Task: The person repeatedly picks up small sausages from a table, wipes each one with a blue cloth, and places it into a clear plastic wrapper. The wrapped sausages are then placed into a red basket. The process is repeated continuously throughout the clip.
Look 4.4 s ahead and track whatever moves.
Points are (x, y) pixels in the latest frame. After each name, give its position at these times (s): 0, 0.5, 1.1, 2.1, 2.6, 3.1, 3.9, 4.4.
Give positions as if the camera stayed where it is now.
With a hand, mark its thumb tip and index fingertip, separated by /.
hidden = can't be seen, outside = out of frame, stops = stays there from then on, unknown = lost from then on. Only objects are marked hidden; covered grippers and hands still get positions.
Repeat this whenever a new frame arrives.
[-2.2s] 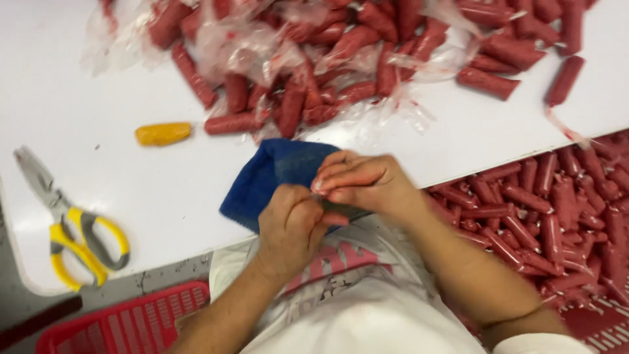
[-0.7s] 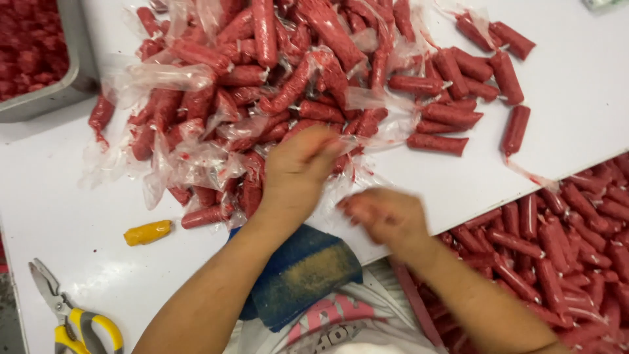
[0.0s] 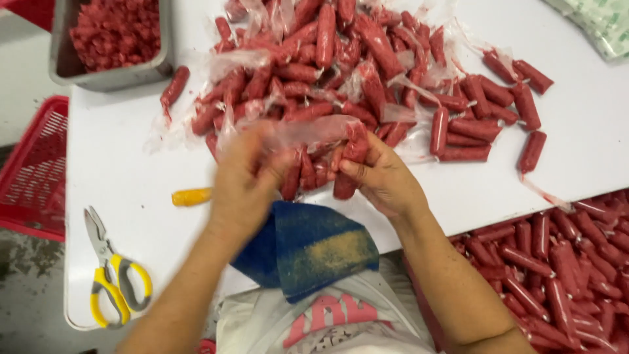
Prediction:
red sausage in clear wrapper: (351, 163) (340, 211) (330, 264) (259, 250) (218, 211) (176, 171) (317, 263) (306, 317)
left hand: (290, 152)/(276, 118) (338, 217)/(318, 166) (320, 302)/(325, 290) (178, 313)/(205, 252) unknown
right hand: (340, 164)/(341, 136) (342, 187)/(336, 169) (350, 279)/(323, 257) (180, 261)/(191, 251) (264, 32)/(267, 37) (117, 187)/(124, 176) (282, 266)/(287, 265) (318, 297)/(322, 299)

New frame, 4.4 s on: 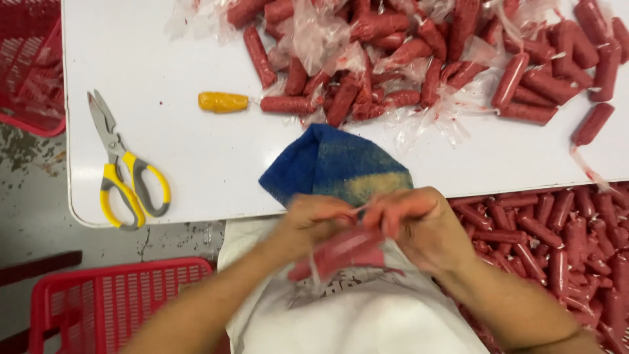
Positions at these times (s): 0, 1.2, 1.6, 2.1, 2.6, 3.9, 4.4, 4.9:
red sausage in clear wrapper: (339, 252) (361, 172) (367, 180) (436, 194) (579, 59) stops
red sausage in clear wrapper: hidden hidden hidden hidden (471, 57) (423, 189) (356, 200) (342, 235)
left hand: (349, 223)/(355, 229) (352, 172)/(347, 166) (390, 185)/(385, 180) (464, 177)/(473, 183) (466, 95)/(460, 70) (431, 170)/(395, 165) (326, 241)/(340, 258) (356, 223)/(361, 224)
right hand: (383, 231)/(382, 235) (343, 173)/(361, 151) (376, 183)/(352, 167) (427, 185)/(419, 188) (543, 94)/(588, 57) (429, 183)/(416, 190) (335, 244)/(334, 240) (378, 217)/(377, 223)

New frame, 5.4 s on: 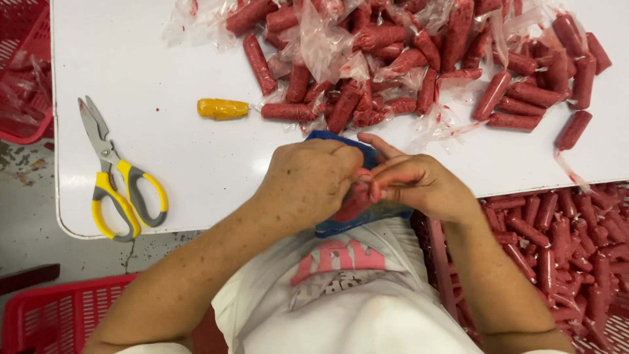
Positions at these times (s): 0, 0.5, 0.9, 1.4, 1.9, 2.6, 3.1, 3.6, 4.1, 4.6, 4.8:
red sausage in clear wrapper: (491, 95) (491, 95) (491, 95) (491, 95) (491, 95) (530, 41) (524, 49) stops
red sausage in clear wrapper: (354, 200) (353, 190) (366, 176) (358, 190) (546, 110) hidden hidden hidden hidden hidden hidden
red sausage in clear wrapper: (460, 75) (460, 75) (460, 75) (460, 75) (460, 75) (460, 75) (482, 143) (458, 190) (433, 188) (357, 224) (381, 318)
left hand: (363, 177)/(349, 173) (362, 191)/(348, 179) (354, 173)/(342, 161) (365, 186)/(373, 182) (454, 36)/(483, 11) (430, 122)/(441, 119) (551, 86)/(576, 71) (575, 100)/(552, 121) (480, 201)/(456, 211) (347, 274)/(342, 290) (367, 278)/(359, 273)
right hand: (372, 196)/(371, 197) (364, 195)/(346, 186) (341, 180)/(360, 158) (356, 183)/(345, 171) (541, 80)/(539, 71) (507, 68)/(536, 19) (504, 111)/(500, 90) (452, 165)/(449, 191) (413, 193)/(395, 187) (381, 267)/(361, 268) (421, 303)/(411, 315)

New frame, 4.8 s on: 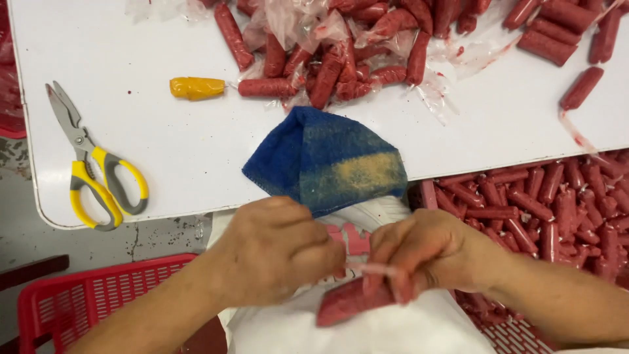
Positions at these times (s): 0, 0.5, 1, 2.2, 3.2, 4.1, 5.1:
red sausage in clear wrapper: (354, 300) (310, 145) (329, 165) (328, 157) (494, 37) stops
red sausage in clear wrapper: hidden hidden hidden hidden hidden (388, 153) (332, 164)
left hand: (340, 259)/(335, 253) (342, 171)/(335, 185) (343, 204)/(329, 154) (273, 143)/(278, 147) (421, 60)/(422, 32) (401, 117)/(403, 142) (364, 186)/(368, 207)
right hand: (395, 283)/(389, 295) (345, 161)/(344, 159) (336, 175)/(326, 177) (312, 149)/(308, 139) (516, 58)/(520, 50) (372, 149)/(348, 150) (357, 163)/(358, 158)

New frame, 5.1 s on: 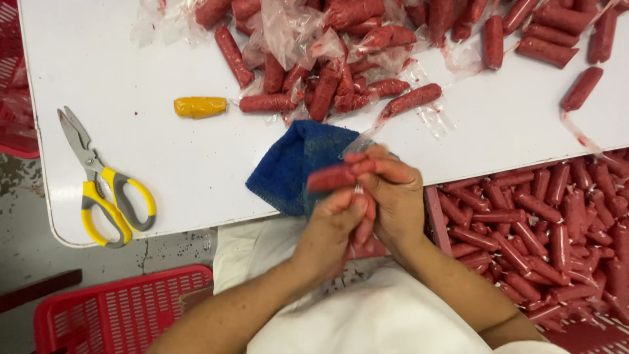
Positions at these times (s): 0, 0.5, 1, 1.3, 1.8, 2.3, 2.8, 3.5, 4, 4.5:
red sausage in clear wrapper: (334, 177) (353, 200) (353, 185) (358, 173) (364, 176) (371, 162) (373, 167) (476, 85) hidden hidden
red sausage in clear wrapper: (412, 99) (412, 99) (412, 99) (412, 99) (412, 99) (412, 99) (412, 99) (412, 99) (415, 94) (385, 170)
left hand: (367, 198)/(371, 219) (364, 173)/(345, 179) (358, 198)/(344, 183) (357, 210)/(340, 175) (352, 180)/(340, 149) (370, 167)/(373, 158) (363, 161)/(369, 157) (430, 35)/(436, 21) (309, 133)/(303, 103) (384, 170)/(368, 202)
right hand: (359, 176)/(360, 171) (368, 197)/(364, 197) (368, 193)/(347, 182) (350, 180)/(352, 166) (344, 174)/(369, 159) (363, 172)/(365, 148) (362, 166)/(364, 147) (483, 44)/(463, 63) (379, 119)/(376, 121) (402, 177)/(368, 167)

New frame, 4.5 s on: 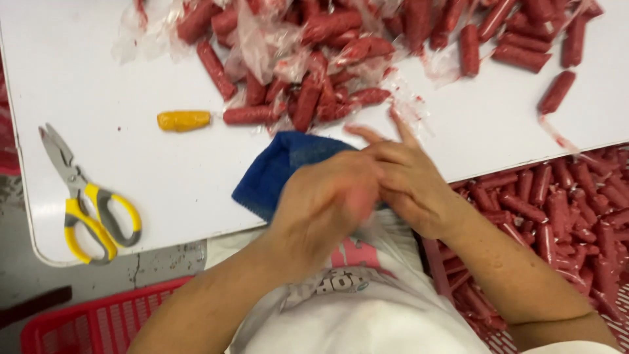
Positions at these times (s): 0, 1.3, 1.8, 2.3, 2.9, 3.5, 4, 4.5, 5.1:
red sausage in clear wrapper: (369, 182) (341, 190) (331, 190) (371, 161) (494, 54) stops
red sausage in clear wrapper: (367, 96) (367, 96) (367, 96) (367, 96) (435, 45) (382, 174) (349, 298) (328, 201) (331, 206)
left hand: (361, 187)/(349, 218) (352, 218)/(331, 163) (330, 186)/(298, 155) (372, 77)/(369, 86) (451, 50)/(440, 53) (308, 209)/(319, 175) (344, 258)/(346, 257) (323, 181)/(321, 193) (338, 206)/(328, 197)
right hand: (384, 189)/(352, 179) (347, 194)/(338, 196) (327, 178)/(333, 165) (380, 147)/(368, 137) (447, 81)/(430, 59) (366, 182)/(367, 195) (386, 269)/(388, 289) (340, 197)/(337, 200) (326, 193)/(331, 192)

